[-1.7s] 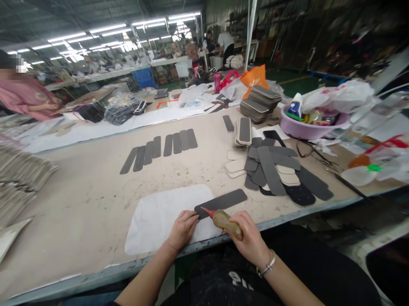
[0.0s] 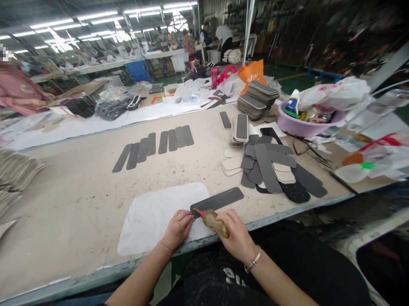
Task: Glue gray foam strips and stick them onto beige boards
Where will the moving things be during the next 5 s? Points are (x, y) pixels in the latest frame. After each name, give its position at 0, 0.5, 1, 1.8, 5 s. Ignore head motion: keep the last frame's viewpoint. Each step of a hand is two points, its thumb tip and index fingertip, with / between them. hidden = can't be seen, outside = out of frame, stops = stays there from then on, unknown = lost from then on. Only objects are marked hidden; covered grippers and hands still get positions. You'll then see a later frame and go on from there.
glue bottle with red nozzle: (215, 223) (230, 226) (255, 217) (258, 208) hidden
gray foam strip: (217, 201) (216, 201) (216, 201) (214, 201) (198, 132)
left hand: (193, 220)/(196, 218) (192, 221)/(196, 218) (193, 221)/(197, 218) (194, 219)/(197, 218) (205, 140)/(201, 141)
right hand: (219, 228)/(216, 223) (234, 231)/(231, 225) (258, 223)/(258, 215) (261, 212)/(262, 205) unknown

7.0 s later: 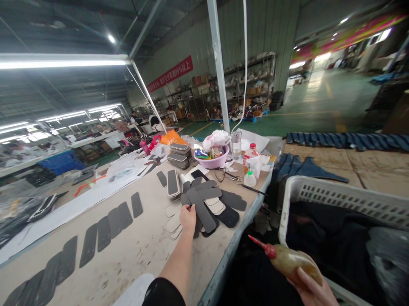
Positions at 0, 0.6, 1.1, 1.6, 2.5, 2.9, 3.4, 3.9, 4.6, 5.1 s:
glue bottle with red nozzle: (295, 264) (294, 265) (294, 265) (259, 276) outside (168, 296) (172, 278) outside (180, 277) outside
gray foam strip: (201, 209) (203, 210) (161, 277) (154, 293) (147, 301) (150, 301) stops
left hand: (193, 206)/(191, 206) (195, 201)/(196, 202) (171, 254)/(171, 250) outside outside outside outside outside outside outside
right hand: (299, 268)/(297, 253) (300, 269)/(298, 253) (299, 270)/(296, 254) (261, 284)/(265, 264) outside (178, 296)/(168, 294) (176, 284)/(174, 275) outside (185, 280)/(183, 271) outside

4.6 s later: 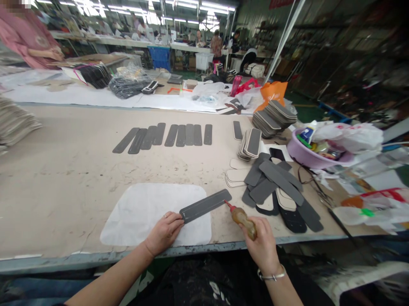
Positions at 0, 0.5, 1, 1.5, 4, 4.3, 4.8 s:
glue bottle with red nozzle: (242, 220) (221, 226) (245, 210) (247, 221) hidden hidden hidden
gray foam strip: (205, 206) (206, 205) (205, 205) (206, 205) (218, 135) stops
left hand: (181, 225)/(186, 223) (182, 224)/(187, 222) (183, 224)/(187, 223) (183, 224)/(187, 224) (226, 149)/(223, 146) (221, 145)/(221, 144) (246, 158)/(245, 156)
right hand: (245, 226)/(247, 220) (228, 232)/(224, 226) (247, 214)/(250, 208) (249, 226)/(253, 220) unknown

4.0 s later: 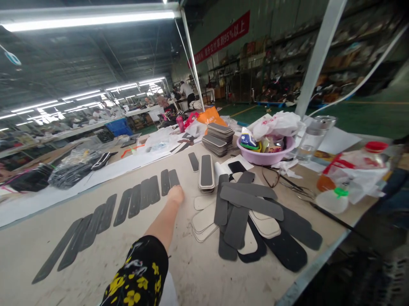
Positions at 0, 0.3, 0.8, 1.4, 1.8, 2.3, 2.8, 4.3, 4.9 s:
gray foam strip: (251, 201) (251, 201) (251, 201) (245, 203) (203, 262) outside outside outside outside
left hand: (185, 191)/(181, 189) (179, 190)/(179, 189) (199, 198)/(199, 194) (220, 201)/(218, 202) (171, 284)/(167, 275) outside outside outside outside

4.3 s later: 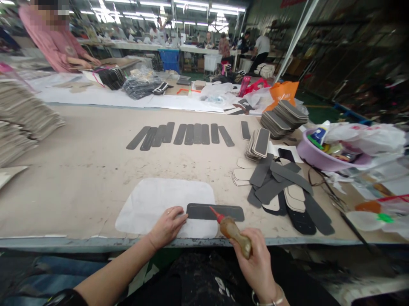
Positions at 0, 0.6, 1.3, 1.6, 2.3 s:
glue bottle with red nozzle: (234, 235) (209, 234) (261, 248) (240, 242) (265, 247)
right hand: (237, 240)/(240, 235) (212, 239)/(211, 235) (261, 255)/(266, 250) (243, 249)/(246, 244) (267, 252)/(271, 247)

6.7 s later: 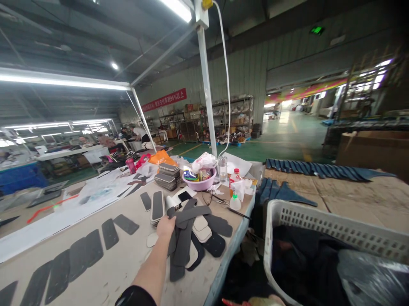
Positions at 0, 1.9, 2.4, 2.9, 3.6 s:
gray foam strip: (191, 214) hidden hidden (157, 301) outside

